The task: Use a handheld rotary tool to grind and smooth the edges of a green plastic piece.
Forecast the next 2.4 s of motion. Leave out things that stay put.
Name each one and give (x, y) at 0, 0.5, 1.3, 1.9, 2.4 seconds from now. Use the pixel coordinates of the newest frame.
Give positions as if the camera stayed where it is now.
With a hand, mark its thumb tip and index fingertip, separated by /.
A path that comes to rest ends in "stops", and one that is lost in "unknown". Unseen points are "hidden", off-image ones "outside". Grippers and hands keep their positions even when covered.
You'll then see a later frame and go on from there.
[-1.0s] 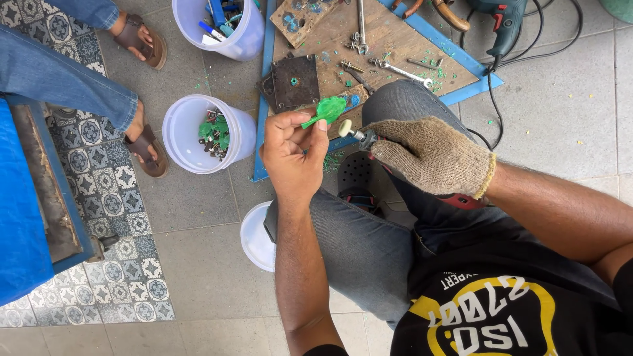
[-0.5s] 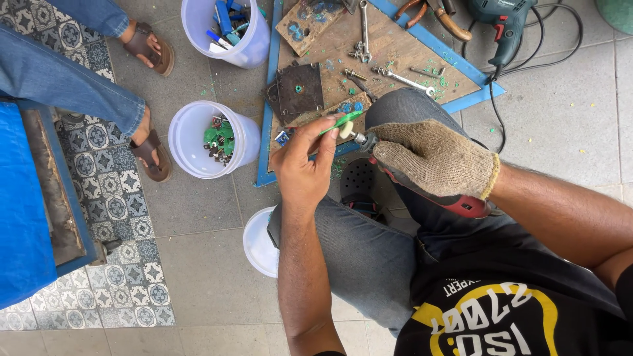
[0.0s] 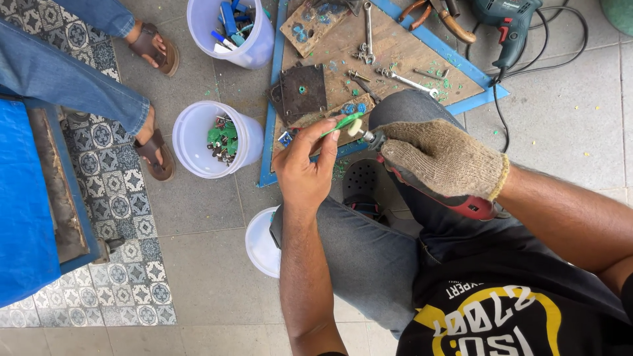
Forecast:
red and grey rotary tool: (432, 179) (433, 180) (420, 161) stops
left hand: (335, 133)/(331, 120) (333, 132)/(326, 119) (330, 133)/(316, 106) (334, 134)/(324, 110) (334, 134)/(326, 110)
right hand: (383, 150)/(378, 149) (384, 151)/(374, 139) (384, 155)/(376, 130) stops

